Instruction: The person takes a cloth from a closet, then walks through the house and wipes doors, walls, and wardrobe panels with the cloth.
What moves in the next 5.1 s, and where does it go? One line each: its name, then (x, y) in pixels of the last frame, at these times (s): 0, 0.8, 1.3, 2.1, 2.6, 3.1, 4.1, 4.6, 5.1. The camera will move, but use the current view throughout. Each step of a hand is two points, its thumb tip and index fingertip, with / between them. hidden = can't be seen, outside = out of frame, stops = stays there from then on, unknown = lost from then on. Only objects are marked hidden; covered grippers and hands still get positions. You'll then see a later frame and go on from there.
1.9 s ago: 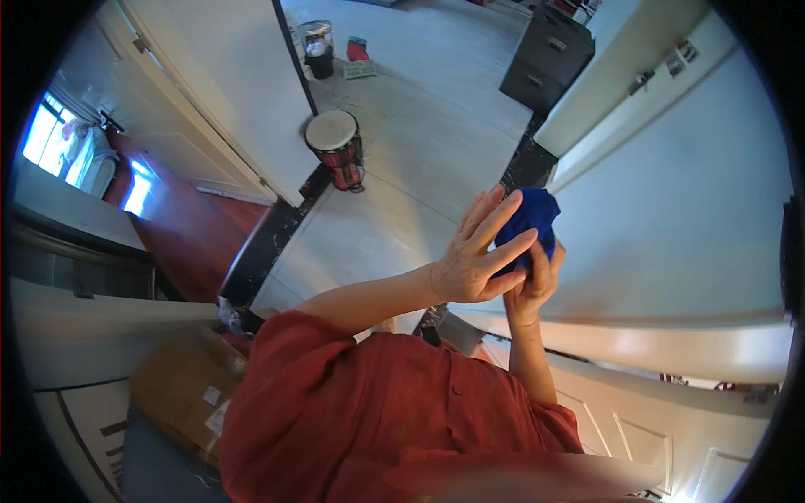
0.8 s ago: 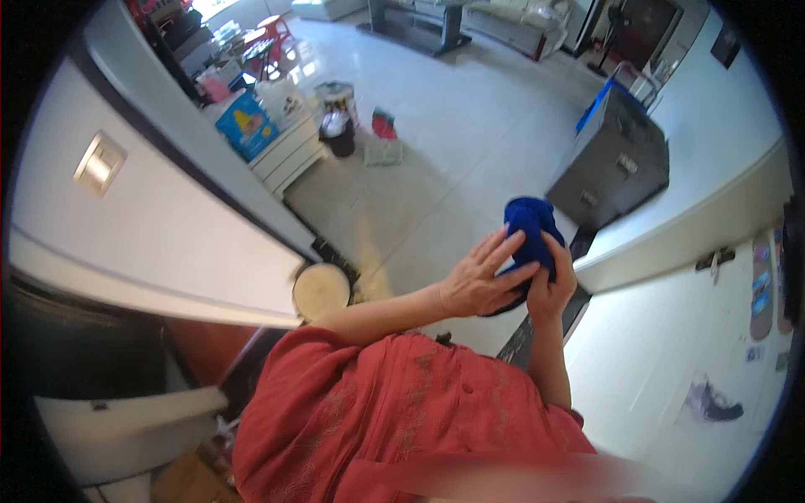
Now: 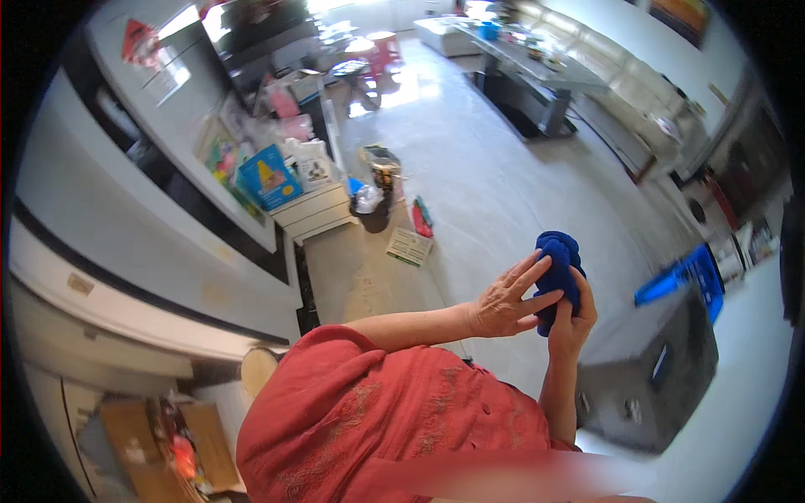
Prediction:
blue cleaning cloth: (557, 270) (556, 124) (564, 116) (518, 146) (447, 189) (395, 360) (223, 496) outside (154, 492)
left hand: (538, 321)/(559, 300) (560, 152)/(568, 127) (573, 142)/(576, 117) (533, 173)/(534, 142) (472, 219)/(463, 186) (416, 345)/(399, 364) (245, 486)/outside outside outside
right hand: (567, 300)/(569, 270) (568, 132)/(561, 119) (573, 122)/(565, 112) (533, 148)/(519, 136) (465, 185)/(448, 175) (414, 349)/(386, 347) (229, 499)/(220, 500) outside (148, 489)/(147, 490)

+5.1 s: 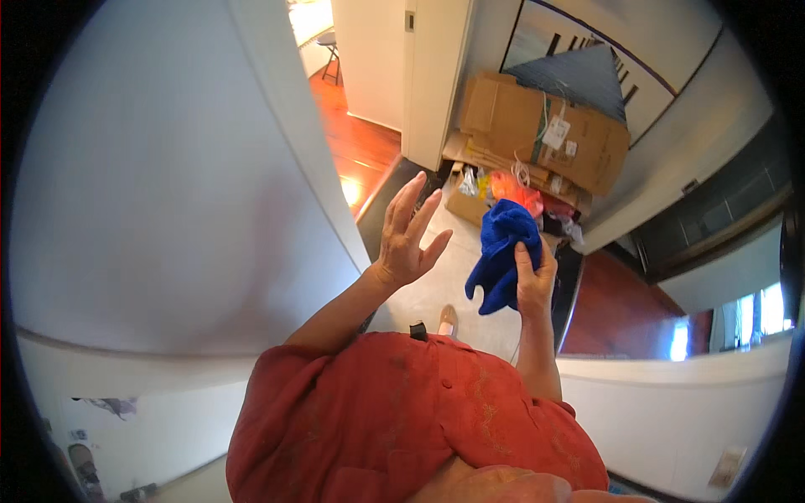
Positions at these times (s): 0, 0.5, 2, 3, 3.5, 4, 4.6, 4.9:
blue cleaning cloth: (504, 251) (467, 135) (411, 44) (312, 35) (288, 28) (264, 31) (275, 17) (285, 12)
white paneled door with black handle: hidden (317, 64) (317, 64) (317, 64) (199, 48) (191, 91) (266, 40) (306, 22)
left hand: (448, 229)/(439, 191) (452, 126)/(443, 95) (328, 48)/(318, 36) (284, 54)/(281, 50) (245, 122)/(240, 127) (244, 146)/(242, 150) (252, 81)/(249, 87) (276, 38)/(280, 39)
right hand: (516, 245)/(514, 230) (470, 127)/(466, 121) (413, 48)/(410, 41) (317, 33)/(311, 29) (293, 27)/(287, 23) (268, 29)/(263, 27) (278, 18)/(275, 15) (288, 12)/(288, 9)

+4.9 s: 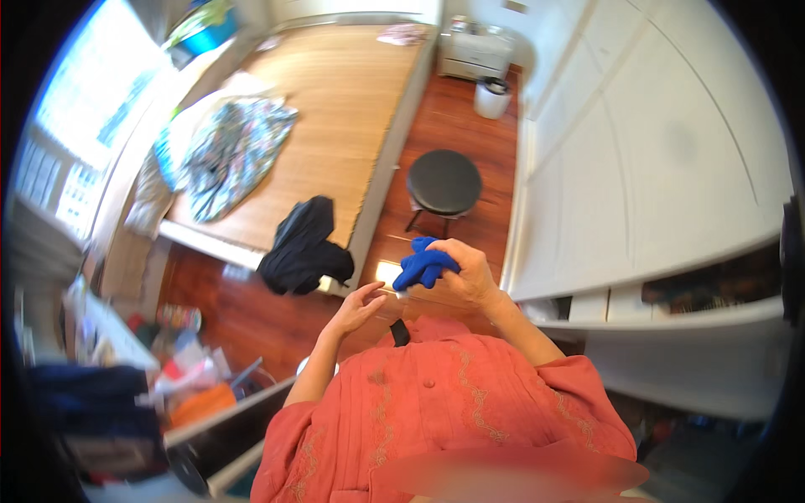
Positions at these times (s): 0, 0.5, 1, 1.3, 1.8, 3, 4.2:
blue cleaning cloth: (424, 264) (511, 314) (548, 390) (549, 401) (539, 399) (754, 350) (684, 347)
left hand: (383, 302)/(381, 284) (498, 344)/(518, 318) (536, 390)/(540, 386) (540, 396)/(539, 394) (535, 393)/(535, 387) (708, 354)/(735, 315) (687, 320)/(706, 321)
right hand: (438, 270)/(430, 250) (498, 338)/(508, 320) (552, 405)/(566, 395) (552, 419)/(569, 409) (564, 415)/(570, 406) (751, 349)/(771, 357) (689, 342)/(696, 349)

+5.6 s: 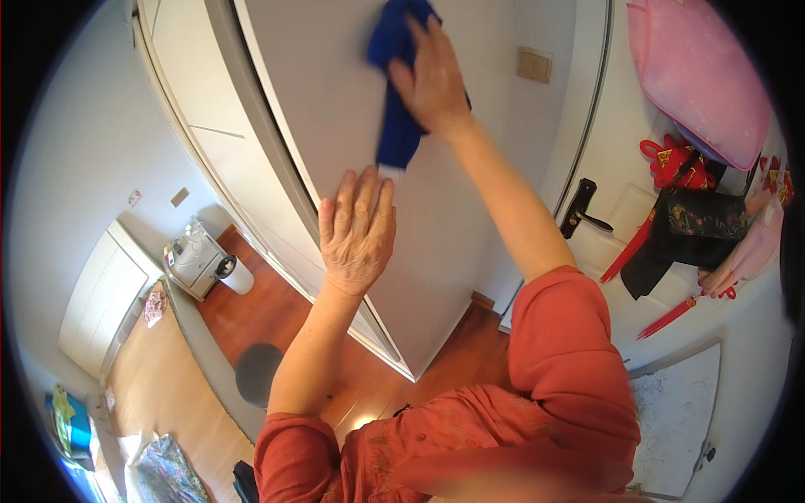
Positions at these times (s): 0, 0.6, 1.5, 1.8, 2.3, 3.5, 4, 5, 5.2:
blue cleaning cloth: (400, 69) (483, 113) (411, 338) (471, 244) (403, 373) (285, 135) (344, 206) (417, 359) (406, 374)
left hand: (382, 209)/(389, 184) (362, 226)/(350, 202) (363, 208)/(358, 188) (356, 215)/(340, 191) (371, 204)/(358, 184) (294, 269)/(284, 249) (336, 288)/(321, 268) (377, 433)/(356, 433) (371, 430)/(351, 427)
right hand: (387, 67)/(409, 22) (484, 95)/(495, 85) (424, 312)/(417, 318) (478, 224)/(475, 231) (417, 348)/(415, 352) (311, 119)/(266, 125) (360, 169)/(313, 179) (412, 355)/(410, 352) (405, 362)/(400, 357)

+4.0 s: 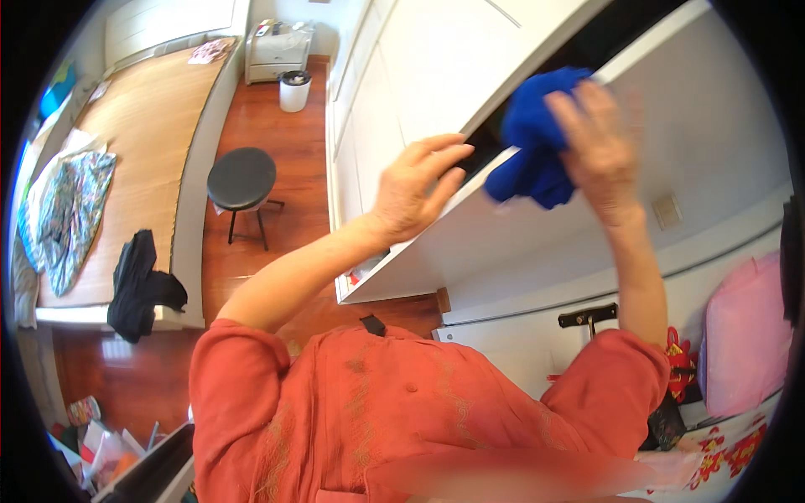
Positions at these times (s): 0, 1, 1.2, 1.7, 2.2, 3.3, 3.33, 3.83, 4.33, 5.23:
blue cleaning cloth: (538, 136) (373, 289) (355, 291) (320, 264) (324, 238) (368, 208) (369, 214) (404, 349) (446, 378) (401, 320)
left hand: (455, 172)/(466, 147) (296, 315)/(278, 299) (294, 308)/(279, 290) (283, 279)/(281, 272) (313, 255)/(301, 231) (344, 205)/(351, 210) (344, 215)/(351, 219) (411, 287)/(430, 283) (479, 353)/(502, 347) (408, 342)/(401, 288)
right hand: (569, 132)/(555, 99) (374, 282)/(373, 278) (364, 282)/(364, 274) (341, 243)/(334, 244) (331, 223)/(326, 224) (334, 227)/(382, 219) (335, 230)/(383, 225) (410, 346)/(426, 346) (449, 378)/(465, 377) (416, 316)/(407, 307)

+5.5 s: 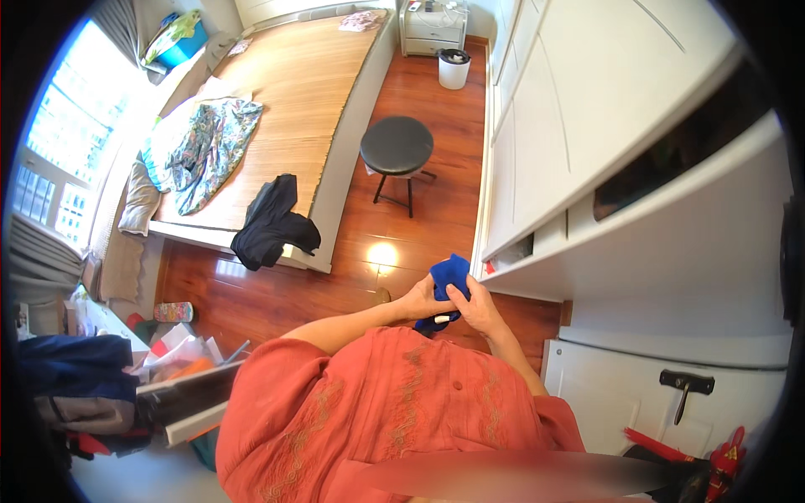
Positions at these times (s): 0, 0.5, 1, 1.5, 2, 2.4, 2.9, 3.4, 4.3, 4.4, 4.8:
blue cleaning cloth: (447, 287) (393, 200) (431, 117) (457, 60) (420, 25) (391, 12) (368, 11) (351, 15) (359, 24) stops
left hand: (458, 306)/(455, 268) (404, 196)/(402, 191) (438, 107)/(432, 113) (463, 52)/(459, 57) (424, 19)/(420, 25) (394, 8)/(390, 13) (370, 7)/(367, 12) (353, 10)/(350, 17) (359, 20)/(357, 27) (359, 21)/(358, 27) (363, 26)/(362, 32)
right hand: (449, 286)/(450, 273) (446, 186)/(449, 183) (487, 103)/(485, 106) (476, 58)/(476, 63) (449, 34)/(449, 39) (430, 19)/(430, 24) (391, 12)/(391, 16) (366, 23)/(368, 22) (364, 32)/(361, 25) (361, 37)/(358, 29) (360, 32)/(354, 24)

